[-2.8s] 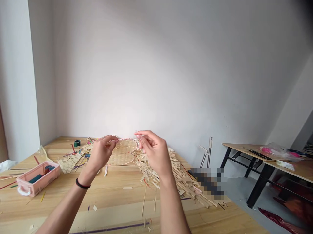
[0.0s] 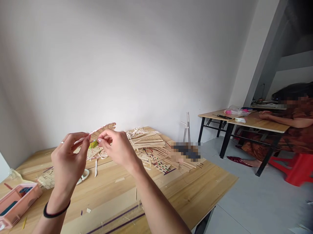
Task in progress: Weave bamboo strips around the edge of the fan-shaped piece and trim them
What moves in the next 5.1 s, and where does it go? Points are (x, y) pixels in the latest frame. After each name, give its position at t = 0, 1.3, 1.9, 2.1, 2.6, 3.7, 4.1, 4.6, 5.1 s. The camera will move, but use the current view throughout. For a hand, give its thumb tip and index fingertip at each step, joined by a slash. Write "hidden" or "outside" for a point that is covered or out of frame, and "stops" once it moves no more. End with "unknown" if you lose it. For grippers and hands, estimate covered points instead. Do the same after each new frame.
woven bamboo fan piece: (100, 133) (101, 136) (99, 141) (104, 147) (106, 153) (99, 148) stops
needle with pink thread: (95, 138) (92, 133) (105, 132) (120, 120) (140, 113) (99, 140) (98, 140) (96, 141) (95, 140)
left hand: (89, 138)/(89, 138) (94, 139)/(95, 139) (104, 145)/(106, 146) (106, 146)/(108, 148) (102, 145)/(103, 146) (95, 141)/(95, 141) stops
right hand: (98, 140)/(97, 142) (104, 128)/(104, 133) (105, 132)/(106, 136) (118, 118)/(119, 123) (139, 112)/(137, 117) (102, 146)/(105, 148) (101, 146)/(104, 148) (97, 144)/(95, 143) (96, 144)/(95, 144)

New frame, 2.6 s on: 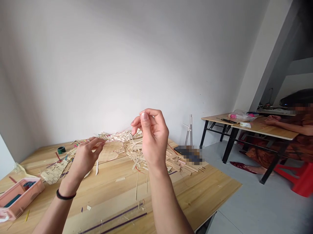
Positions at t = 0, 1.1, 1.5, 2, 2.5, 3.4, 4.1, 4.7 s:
woven bamboo fan piece: (108, 151) (102, 146) (101, 146) (99, 145) (100, 145) (104, 142) (108, 138) (104, 141)
needle with pink thread: (144, 113) (102, 138) (101, 139) (99, 139) (98, 139) (98, 131) (102, 133) (109, 129)
left hand: (104, 143)/(105, 145) (98, 139)/(98, 139) (97, 139)/(98, 139) (96, 139)/(97, 139) (96, 139)/(97, 138) (96, 137)/(99, 136) (101, 140)/(102, 140) (104, 144)/(108, 145)
right hand: (143, 112)/(141, 117) (105, 144)/(108, 147) (104, 144)/(106, 146) (100, 142)/(98, 141) (99, 142)/(98, 142) (98, 136)/(99, 138) (104, 134)/(105, 136) (108, 130)/(109, 133)

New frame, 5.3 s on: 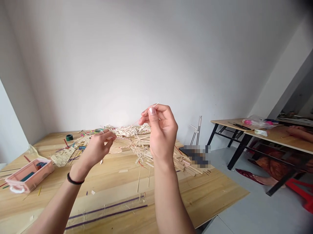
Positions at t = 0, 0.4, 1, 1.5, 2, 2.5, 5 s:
woven bamboo fan piece: (117, 146) (115, 143) (110, 137) (109, 136) (109, 133) stops
needle with pink thread: (154, 106) (149, 108) (109, 132) (110, 131) (110, 130) (109, 128) (112, 126)
left hand: (115, 138)/(117, 141) (111, 134)/(111, 136) (107, 129)/(106, 130) stops
right hand: (150, 109)/(148, 112) (145, 111)/(145, 115) (110, 134)/(110, 136) (111, 133)/(111, 135) (110, 132)/(110, 135) (109, 130)/(108, 134) (112, 129)/(115, 131)

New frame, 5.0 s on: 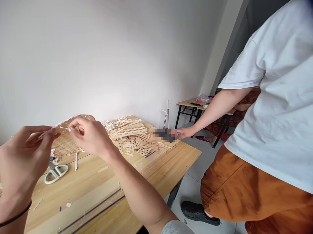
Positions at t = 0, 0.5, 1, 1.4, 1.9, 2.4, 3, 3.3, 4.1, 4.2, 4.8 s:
woven bamboo fan piece: (65, 137) (65, 138) (65, 138) (65, 140) (64, 140) (65, 142) (63, 133) (64, 134) (66, 132) (66, 133) (75, 146)
needle with pink thread: (66, 129) (66, 128) (64, 128) (66, 129) (63, 133) (63, 133) (61, 135) (58, 135) (71, 131) (71, 131) (98, 102)
right hand: (66, 132)/(72, 134) (67, 130)/(70, 132) (67, 133)/(70, 135) (67, 132)/(71, 137) (65, 134)/(68, 140) (65, 135)/(68, 139) (62, 137)/(63, 139) (55, 138)/(61, 139) (73, 131)/(70, 134) (73, 130)/(71, 134) (97, 102)/(97, 107)

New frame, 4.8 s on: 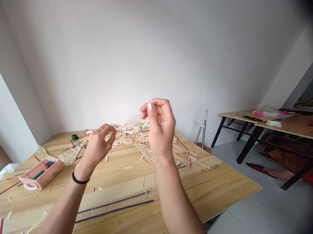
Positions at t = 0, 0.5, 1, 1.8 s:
needle with pink thread: (150, 104) (160, 103) (115, 125) (113, 127)
left hand: (114, 133)/(116, 135) (115, 131)/(113, 133) (112, 127)/(110, 129) (111, 126)/(109, 128)
right hand: (149, 104)/(148, 108) (158, 102)/(157, 106) (117, 127)/(116, 129) (115, 129)/(114, 132)

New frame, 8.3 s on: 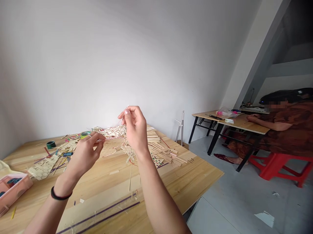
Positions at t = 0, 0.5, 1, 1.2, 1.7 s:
woven bamboo fan piece: (108, 146) (109, 146) (105, 143) (102, 143) (99, 142)
needle with pink thread: (127, 109) (132, 107) (118, 115) (99, 128) (99, 131)
left hand: (105, 141)/(106, 142) (103, 138)/(102, 139) (97, 134)/(97, 135) (95, 132)/(94, 133) (94, 131)/(93, 133)
right hand: (125, 109)/(124, 115) (131, 106)/(130, 113) (115, 115)/(116, 120) (101, 130)/(101, 133) (100, 134)/(101, 136)

